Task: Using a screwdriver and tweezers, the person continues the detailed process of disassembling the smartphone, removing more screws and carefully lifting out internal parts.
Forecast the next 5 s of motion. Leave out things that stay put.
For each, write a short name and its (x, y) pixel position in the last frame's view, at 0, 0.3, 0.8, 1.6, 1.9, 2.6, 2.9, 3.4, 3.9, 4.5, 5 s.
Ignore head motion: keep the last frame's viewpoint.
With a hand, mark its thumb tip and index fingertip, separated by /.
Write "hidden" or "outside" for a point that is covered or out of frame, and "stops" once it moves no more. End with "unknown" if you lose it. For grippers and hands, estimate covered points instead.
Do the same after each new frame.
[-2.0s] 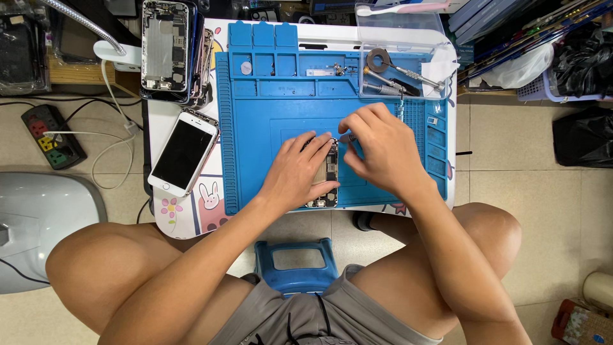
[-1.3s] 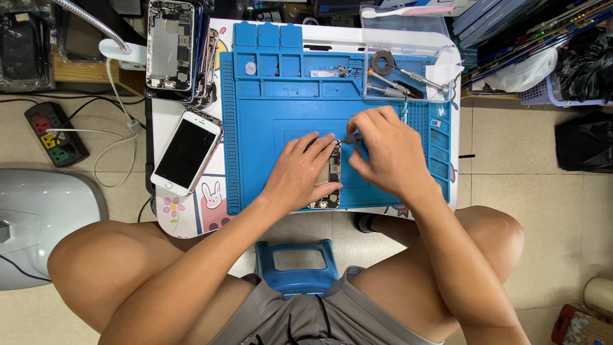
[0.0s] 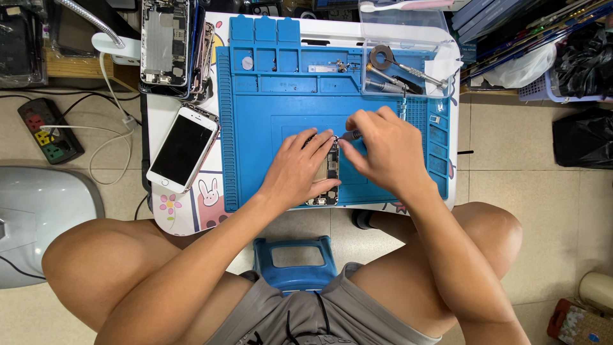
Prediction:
gray precision screwdriver: (352, 135) (353, 137) (354, 136) (353, 135) (352, 136) (395, 118) (418, 81) (406, 71) (404, 77) stops
curved metal tweezers: hidden hidden hidden hidden hidden (371, 150) (371, 150) (371, 150) (371, 150) (375, 137) (387, 149)
right hand: (349, 140)/(352, 134) (353, 148)/(351, 139) (351, 139)/(352, 133) (353, 143)/(347, 137) (349, 142)/(347, 134) (379, 109)/(387, 113) (414, 86)/(419, 74) (408, 75)/(410, 65) (402, 86)/(403, 79) (369, 131)/(371, 129) (380, 148)/(380, 146)

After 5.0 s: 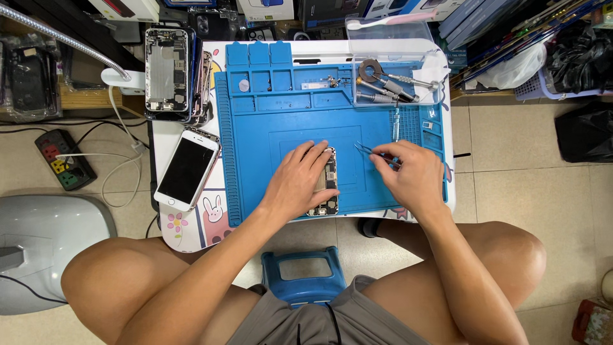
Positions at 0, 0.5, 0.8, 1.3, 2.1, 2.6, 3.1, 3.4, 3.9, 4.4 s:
curved metal tweezers: (381, 156) (378, 149) (362, 152) (359, 152) (357, 153) (357, 151) (353, 150) stops
right hand: (375, 156)/(374, 154) (361, 150)/(357, 144) (347, 154)/(341, 148) stops

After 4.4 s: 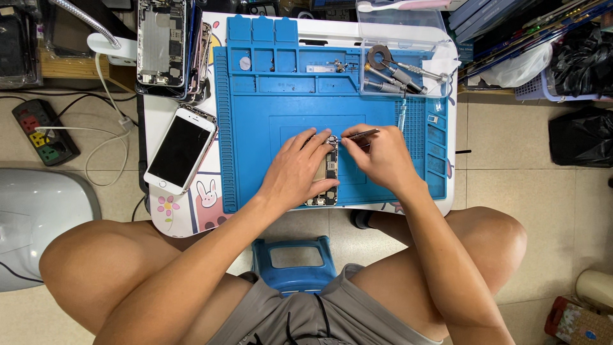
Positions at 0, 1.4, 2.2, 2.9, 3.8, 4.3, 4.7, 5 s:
curved metal tweezers: (358, 135) (357, 137) (359, 136) (356, 136) (365, 133) (358, 158) (352, 168) (351, 168)
right hand: (348, 140)/(342, 138) (349, 140)/(343, 138) (349, 140)/(343, 136) (347, 139)/(341, 137) (348, 136)/(343, 133) (346, 152)/(343, 143) (343, 157)/(339, 151) (342, 157)/(338, 151)

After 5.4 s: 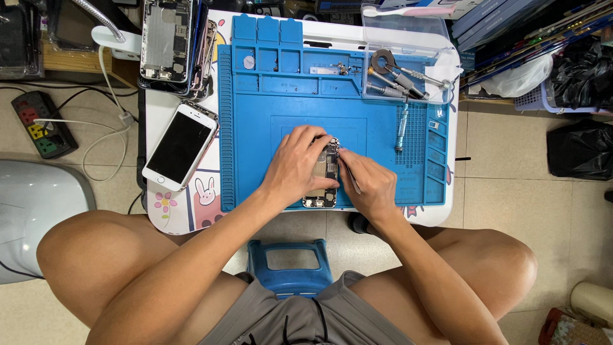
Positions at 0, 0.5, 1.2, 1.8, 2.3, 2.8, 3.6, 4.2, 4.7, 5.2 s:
curved metal tweezers: (351, 172) (349, 173) (339, 175) (344, 173) (364, 156) (345, 176) (354, 172) (348, 176) (354, 168) (381, 136)
right hand: (341, 160)/(338, 153) (340, 160)/(335, 153) (335, 160)/(334, 152) (336, 154)/(333, 148) (348, 145)/(344, 140) (338, 157)/(333, 151) (343, 158)/(339, 153) (343, 158)/(337, 152) (342, 156)/(338, 150) (364, 152)/(375, 111)

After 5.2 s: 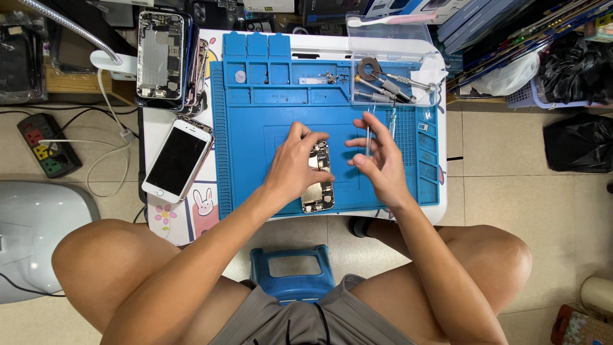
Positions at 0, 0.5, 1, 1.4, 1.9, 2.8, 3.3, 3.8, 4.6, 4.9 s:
opened smartphone chassis: (316, 175) (326, 181) (327, 206) (317, 204) (314, 201) stops
curved metal tweezers: (369, 139) (369, 141) (362, 177) (346, 176) (345, 181) stops
left hand: (332, 181)/(325, 139) (329, 153)/(337, 139) (328, 169)/(334, 156) (317, 166)/(326, 153) (313, 165)/(324, 152) (312, 168)/(323, 155) stops
right hand: (353, 156)/(363, 116) (375, 137)/(359, 130) (344, 171)/(337, 162) (333, 170)/(326, 165) (333, 168)/(324, 168) (328, 169)/(321, 167) (327, 169)/(320, 166) (327, 169)/(318, 168) stops

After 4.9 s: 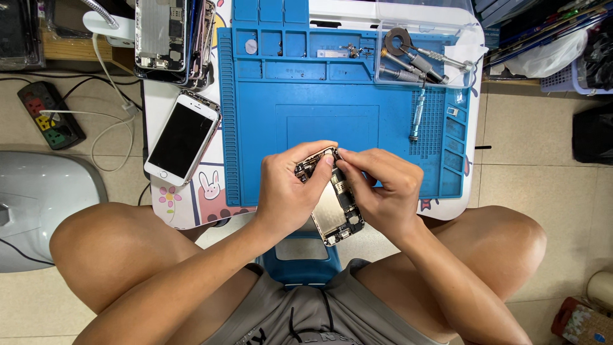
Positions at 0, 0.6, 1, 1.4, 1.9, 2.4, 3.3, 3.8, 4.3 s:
opened smartphone chassis: (329, 196) (329, 186) (326, 183) (334, 177) (334, 177) (333, 178) (333, 186) (333, 182) (348, 206)
curved metal tweezers: (365, 174) (369, 156) (357, 159) (356, 159) (357, 161) (352, 159) (351, 159) (362, 156) (385, 134)
left hand: (327, 154)/(340, 143) (326, 147)/(335, 133) (322, 145)/(331, 131) (327, 155)/(334, 136) (328, 155)/(334, 136) (327, 156)/(335, 138) (328, 155)/(335, 136) (325, 146)/(332, 127) (351, 160)/(360, 141)
right hand: (343, 158)/(334, 158) (358, 148)/(361, 135) (344, 146)/(341, 142) (350, 147)/(350, 153) (358, 148)/(353, 155) (358, 148)/(349, 155) (356, 151)/(352, 162) (356, 151)/(351, 150) (384, 131)/(389, 134)

